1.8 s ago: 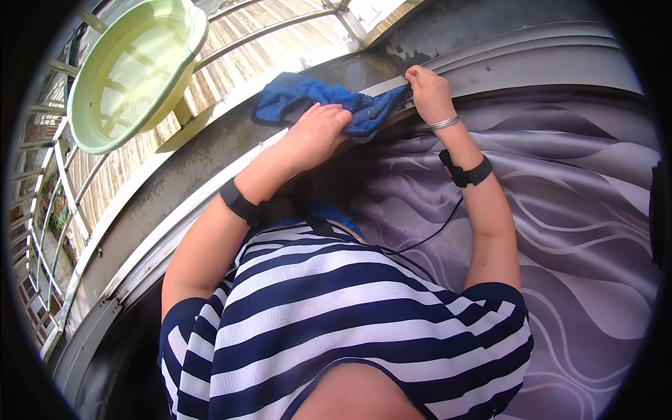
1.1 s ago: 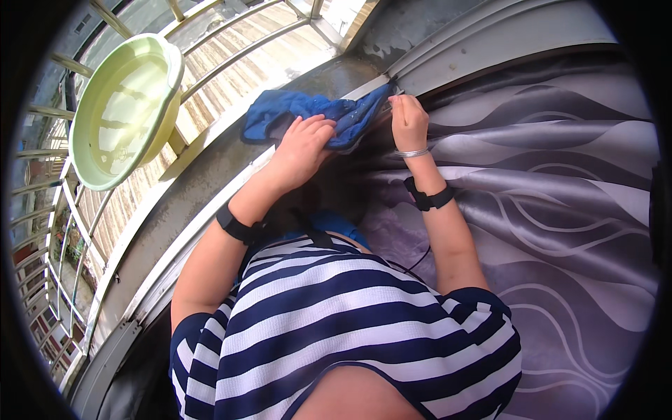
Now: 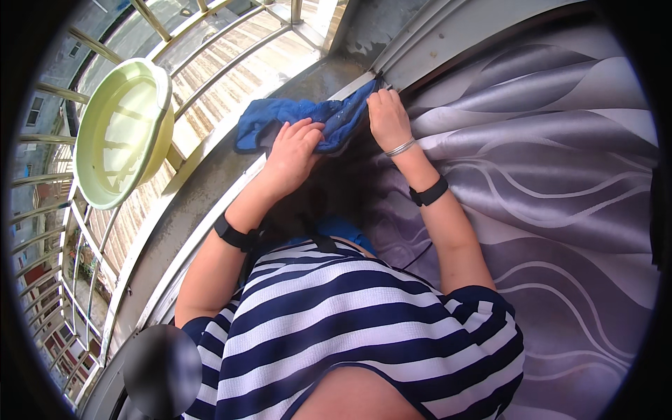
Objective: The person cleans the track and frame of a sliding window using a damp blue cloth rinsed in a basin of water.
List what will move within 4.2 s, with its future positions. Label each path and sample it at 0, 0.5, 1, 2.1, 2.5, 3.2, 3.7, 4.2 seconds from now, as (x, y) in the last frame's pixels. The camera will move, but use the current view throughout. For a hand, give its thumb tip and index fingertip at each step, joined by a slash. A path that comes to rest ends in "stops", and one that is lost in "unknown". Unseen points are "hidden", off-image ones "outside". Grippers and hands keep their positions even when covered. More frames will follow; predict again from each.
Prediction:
blue and grey cloth: (307, 121) (300, 118) (300, 117) (295, 117) (290, 119) (296, 120) (290, 118) (290, 113)
thin metal pick tool: (381, 88) (379, 84) hidden hidden hidden (373, 88) (366, 99) (384, 93)
left hand: (314, 155)/(319, 141) (315, 156)/(319, 142) (314, 157)/(319, 142) (313, 150)/(319, 133) (312, 151)/(319, 133) (294, 138)/(290, 126) (243, 104)/(252, 93) (287, 91)/(286, 66)
right hand: (368, 102)/(374, 105) (370, 102)/(372, 104) (372, 91)/(373, 98) (356, 82)/(363, 87) (350, 84)/(352, 85) (367, 95)/(378, 106) (368, 98)/(371, 99) (375, 89)/(379, 88)

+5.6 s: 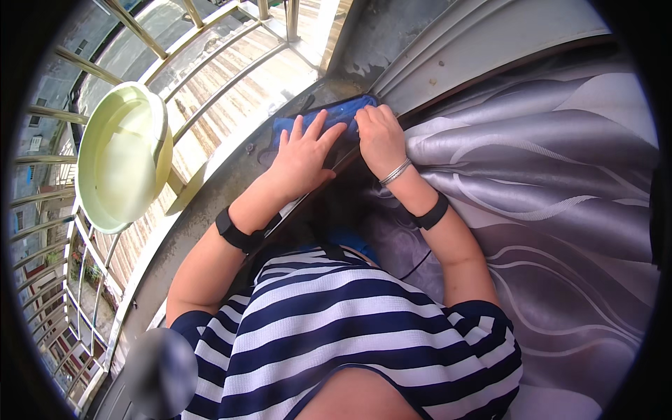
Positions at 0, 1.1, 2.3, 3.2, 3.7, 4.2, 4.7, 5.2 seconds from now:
left hand: (323, 171)/(341, 124) (306, 169)/(335, 132) (302, 153)/(334, 135) (301, 161)/(329, 144) (310, 155)/(334, 137) (308, 156)/(335, 139) stops
right hand: (359, 123)/(361, 123) (376, 109)/(370, 107) (352, 122)/(354, 120) (364, 125)/(362, 120) (370, 101)/(368, 96) (365, 117)/(362, 108) (366, 122)/(364, 115) (371, 108)/(369, 103)

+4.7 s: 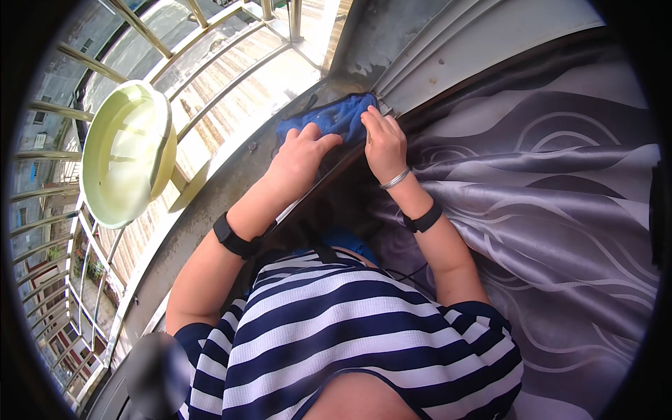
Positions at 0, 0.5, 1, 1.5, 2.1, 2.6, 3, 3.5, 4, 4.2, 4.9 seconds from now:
right hand: (369, 122)/(367, 115) (374, 109)/(372, 103) (372, 109)/(372, 103) (370, 109)/(370, 105) (370, 113)/(366, 107) (355, 112)/(357, 112) (361, 112)/(364, 115) (361, 112)/(364, 113) (364, 113)/(365, 116) (365, 113)/(365, 114) (374, 107)/(374, 102)

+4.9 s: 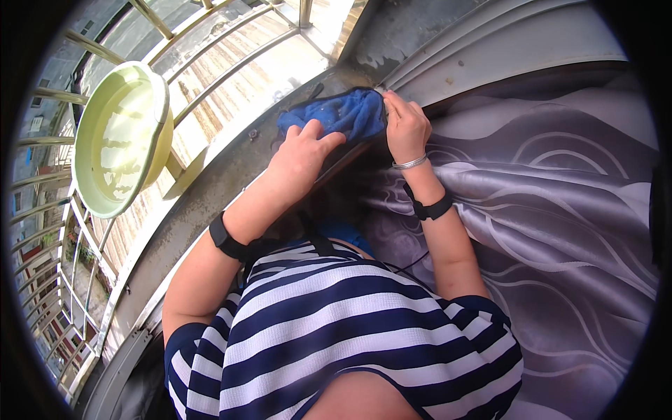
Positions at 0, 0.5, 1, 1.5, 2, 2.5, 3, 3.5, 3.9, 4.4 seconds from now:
thin metal pick tool: (387, 98) (386, 100) (431, 114) (422, 122) (404, 142) (401, 126) (389, 137) (380, 115) (414, 135) (400, 127)
left hand: (307, 157)/(340, 140) (308, 158)/(340, 140) (309, 157)/(339, 141) (305, 158)/(333, 145) (309, 156)/(341, 144) (333, 162)/(359, 147) (330, 164)/(356, 149) (328, 161)/(353, 145) (317, 163)/(343, 147) (323, 163)/(349, 147)
right hand: (383, 102)/(384, 96) (381, 105)/(382, 101) (427, 109)/(423, 108) (415, 119)/(413, 117) (394, 135)/(394, 131) (399, 125)/(399, 119) (393, 132)/(391, 125) (386, 115)/(388, 119) (398, 130)/(394, 132) (395, 126)/(393, 121)

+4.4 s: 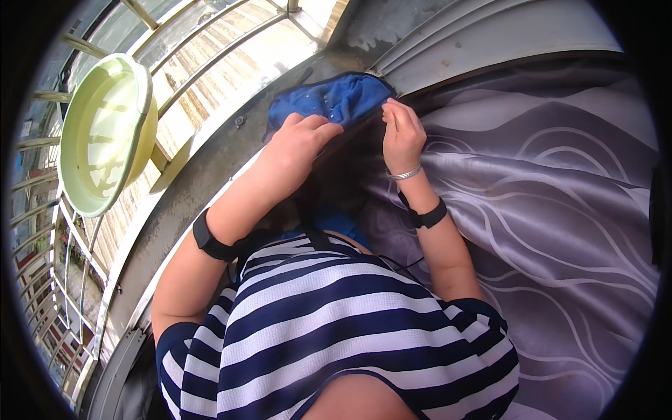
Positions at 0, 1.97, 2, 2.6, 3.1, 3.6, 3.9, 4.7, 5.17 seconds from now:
thin metal pick tool: (392, 110) (379, 115) (380, 115) (392, 109) (394, 104) (398, 104) (391, 105) (393, 104) (386, 104)
right hand: (387, 109)/(385, 105) (373, 116)/(382, 117) (375, 115)/(384, 115) (397, 105)/(394, 115) (395, 104)/(395, 114) (394, 104)/(395, 113) (394, 105)/(396, 114) (388, 110)/(396, 118) (386, 104)/(393, 112)

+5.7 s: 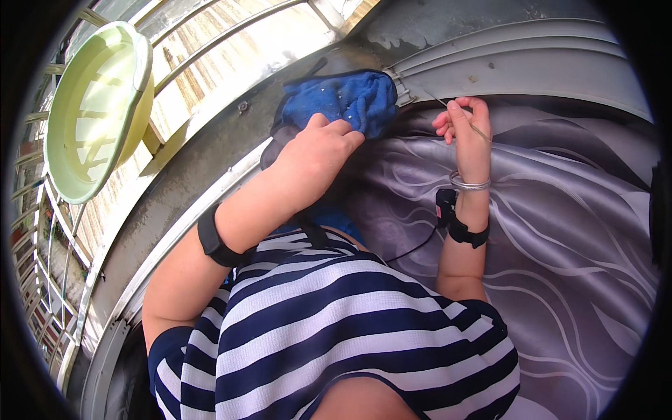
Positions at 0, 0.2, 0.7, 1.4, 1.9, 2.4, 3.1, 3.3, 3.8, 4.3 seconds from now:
thin metal pick tool: (456, 113) (446, 102) (440, 112) (419, 92) (429, 85) (430, 92) (417, 87) (400, 103) (404, 121) (416, 117)
right hand: (453, 102)/(447, 100) (451, 99)/(446, 102) (433, 102)/(432, 113) (413, 75)/(423, 82) (426, 65)/(428, 80) (421, 80)/(419, 91) (411, 70)/(414, 89) (392, 104)/(400, 113) (391, 121)/(400, 124) (407, 124)/(410, 122)

